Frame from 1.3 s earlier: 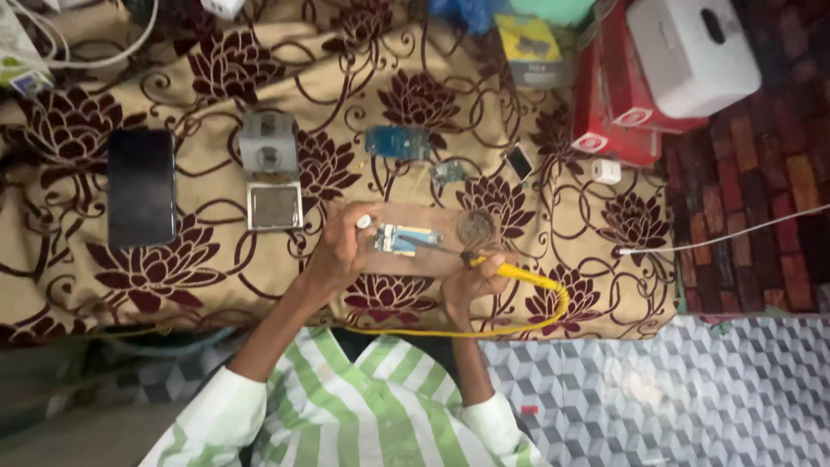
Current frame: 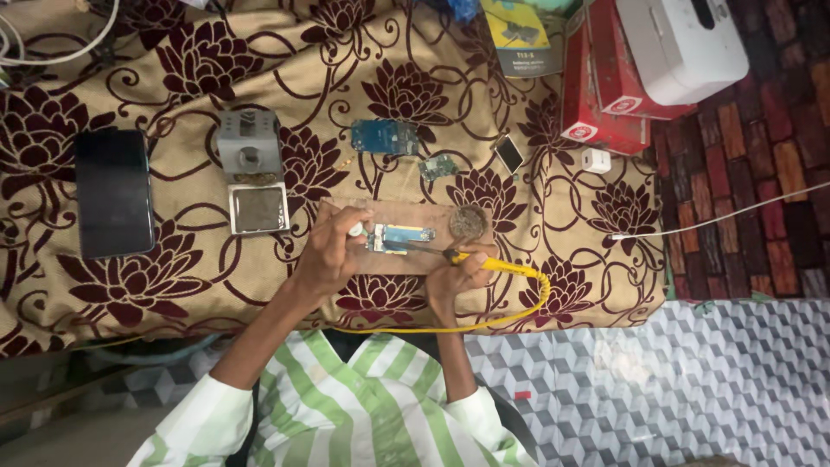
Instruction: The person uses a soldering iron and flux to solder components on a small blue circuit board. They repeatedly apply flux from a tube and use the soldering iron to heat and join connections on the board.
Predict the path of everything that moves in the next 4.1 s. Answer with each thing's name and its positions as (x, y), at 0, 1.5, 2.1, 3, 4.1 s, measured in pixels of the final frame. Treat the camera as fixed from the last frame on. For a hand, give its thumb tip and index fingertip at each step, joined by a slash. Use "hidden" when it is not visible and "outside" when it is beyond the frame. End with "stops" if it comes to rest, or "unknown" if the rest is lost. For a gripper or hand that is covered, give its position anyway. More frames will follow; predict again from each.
green pen-shaped tool with white cap: (358, 232) (371, 243) (360, 236) (365, 251) (370, 242)
left hand: (353, 231)/(365, 213) (377, 240)/(374, 230) (360, 235)/(365, 217) (376, 252)/(369, 236) (379, 247)/(378, 223)

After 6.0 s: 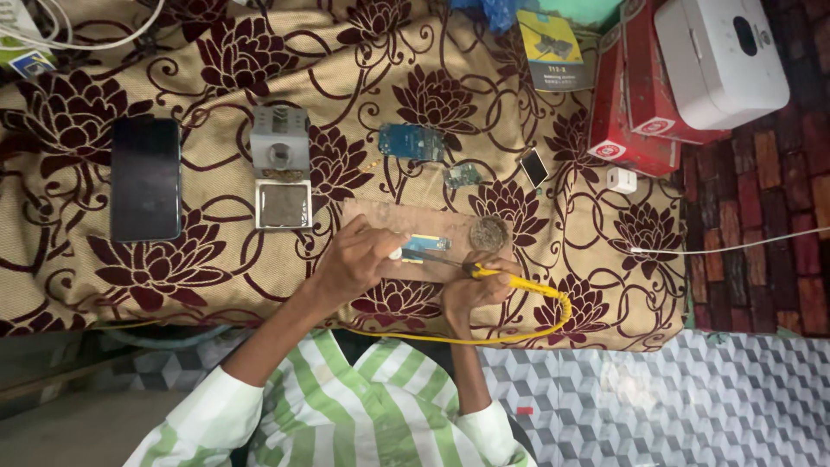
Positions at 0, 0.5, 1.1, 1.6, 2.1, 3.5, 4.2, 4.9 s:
yellow soldering iron: (485, 271) (494, 272) (487, 272) (482, 275) (483, 271) (455, 261) (449, 242) (454, 241)
green pen-shaped tool with white cap: (397, 253) (384, 244) (371, 224) (372, 225) (374, 228) (369, 221) (370, 219) (353, 205)
left hand: (403, 258)/(402, 238) (384, 244)/(384, 234) (371, 222)/(374, 207) (375, 224)/(378, 210) (377, 225)/(382, 211) (360, 230)/(370, 214) (358, 232)/(371, 211) (347, 207)/(359, 189)
right hand: (507, 280)/(494, 267) (522, 282)/(502, 269) (509, 280)/(496, 265) (499, 282)/(486, 268) (500, 278)/(489, 266) (443, 246)/(440, 251) (435, 232)/(439, 239) (440, 231)/(435, 244)

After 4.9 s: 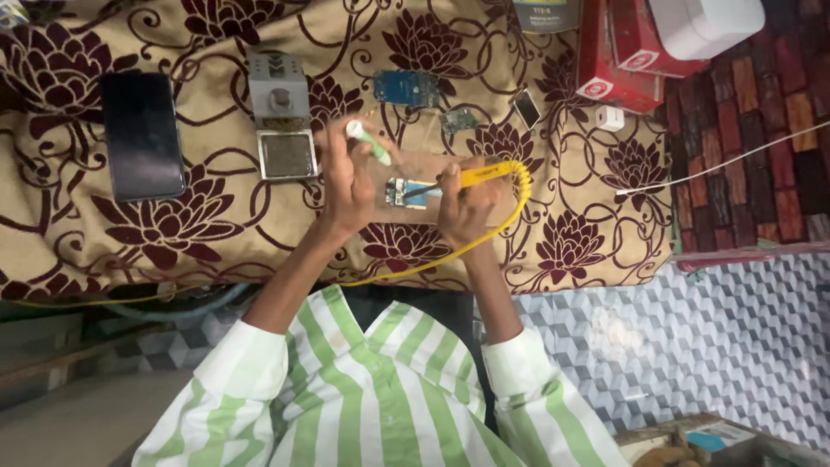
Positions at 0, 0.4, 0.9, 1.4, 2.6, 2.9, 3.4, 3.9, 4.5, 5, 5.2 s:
yellow soldering iron: (467, 178) (474, 176) (509, 178) (468, 186) (494, 215) (516, 222) (525, 246) (514, 239) (516, 233) (507, 277) (528, 287)
green pen-shaped tool with white cap: (370, 143) (425, 127) (490, 124) (381, 150) (374, 158) (375, 160) (370, 164) (373, 171) (384, 163) (402, 167) (406, 163)
left hand: (366, 143)/(373, 129) (415, 132)/(426, 113) (489, 152)/(501, 117) (386, 151)/(387, 142) (375, 164)/(375, 152) (375, 163)/(376, 153) (369, 166)/(371, 156) (368, 173)/(375, 161) (388, 161)/(391, 151) (409, 164)/(408, 155) (411, 161)/(409, 151)
right hand: (453, 168)/(448, 183) (454, 169)/(449, 175) (447, 165)/(448, 152) (454, 179)/(451, 183) (507, 202)/(489, 207) (540, 227)/(518, 217) (546, 254)/(536, 238) (532, 246)/(521, 231) (532, 235)/(525, 224) (510, 282)/(515, 263) (521, 310)/(536, 278)

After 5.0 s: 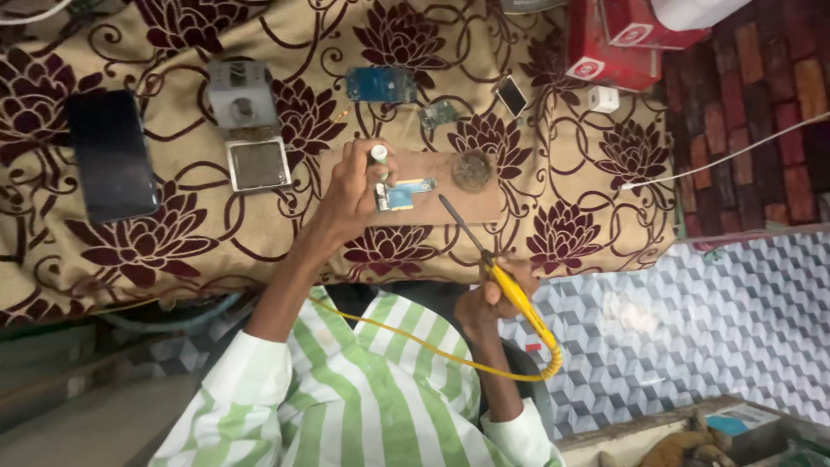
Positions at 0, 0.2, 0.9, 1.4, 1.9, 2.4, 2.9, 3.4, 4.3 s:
yellow soldering iron: (498, 275) (519, 287) (500, 226) (477, 205) (482, 207) (479, 205) (482, 208) (480, 202) (457, 186)
green pen-shaped tool with white cap: (380, 162) (384, 157) (358, 142) (364, 145) (363, 144) (364, 142) (365, 147) (368, 149) (374, 159)
left hand: (386, 159)/(387, 149) (388, 156)/(388, 143) (357, 141)/(365, 132) (363, 144)/(367, 136) (365, 145)/(368, 135) (363, 138)/(366, 134) (366, 147)/(370, 137) (365, 155)/(371, 136) (369, 161)/(377, 152)
right hand: (499, 282)/(508, 259) (509, 313)/(528, 277) (517, 221)/(502, 218) (488, 198)/(477, 200) (507, 209)/(485, 199) (503, 209)/(481, 201) (505, 208)/(485, 203) (497, 189)/(485, 199) (448, 170)/(451, 180)

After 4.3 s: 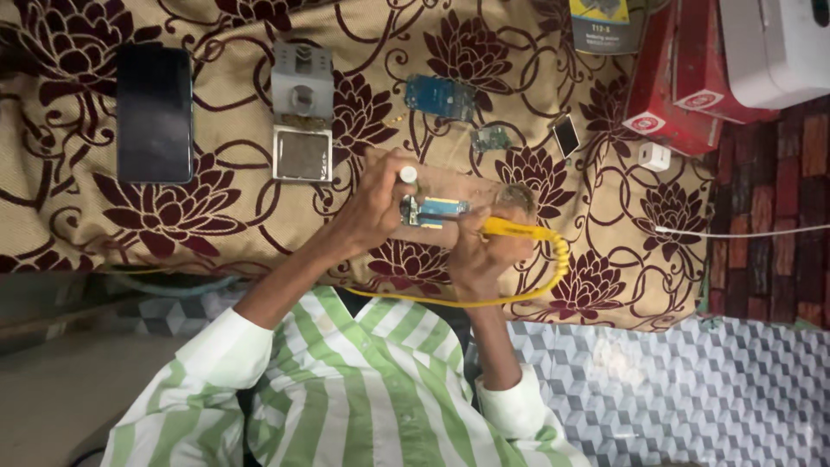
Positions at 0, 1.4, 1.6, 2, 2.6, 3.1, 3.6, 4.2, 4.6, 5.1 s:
yellow soldering iron: (490, 226) (504, 226) (502, 226) (504, 227) (512, 251) (520, 245) (514, 239) stops
right hand: (483, 208)/(484, 218) (497, 204)/(489, 217) (496, 205)/(486, 216) (498, 206)/(492, 216) (547, 246)/(522, 245) (552, 246)/(526, 238) (548, 237)/(519, 235) (543, 234)/(516, 236) (533, 222)/(509, 233) (531, 224)/(513, 232)

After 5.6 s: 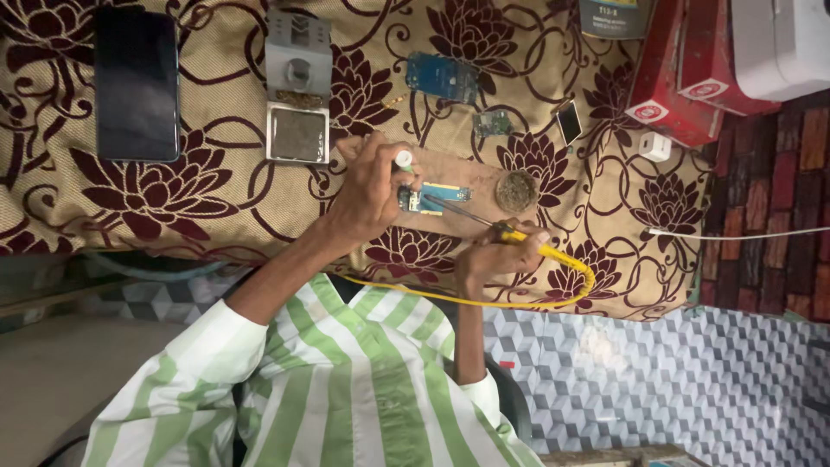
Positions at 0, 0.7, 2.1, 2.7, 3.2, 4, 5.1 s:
yellow soldering iron: (514, 236) (508, 235) (498, 230) (494, 239) (524, 238) (501, 239) (495, 242)
green pen-shaped tool with white cap: (406, 165) (404, 164) (399, 167) (398, 161) (394, 161) (390, 161) (384, 161)
left hand: (403, 167)/(410, 156) (392, 179)/(405, 156) (393, 169)/(402, 155) (392, 170)/(401, 149) (390, 167)/(393, 147) (384, 168)/(389, 147) (381, 165)/(389, 147)
right hand: (548, 238)/(518, 233) (546, 242)/(516, 235) (525, 223)/(498, 228) (519, 237)/(500, 238) (562, 247)/(526, 234) (536, 246)/(508, 240) (529, 244)/(503, 238)

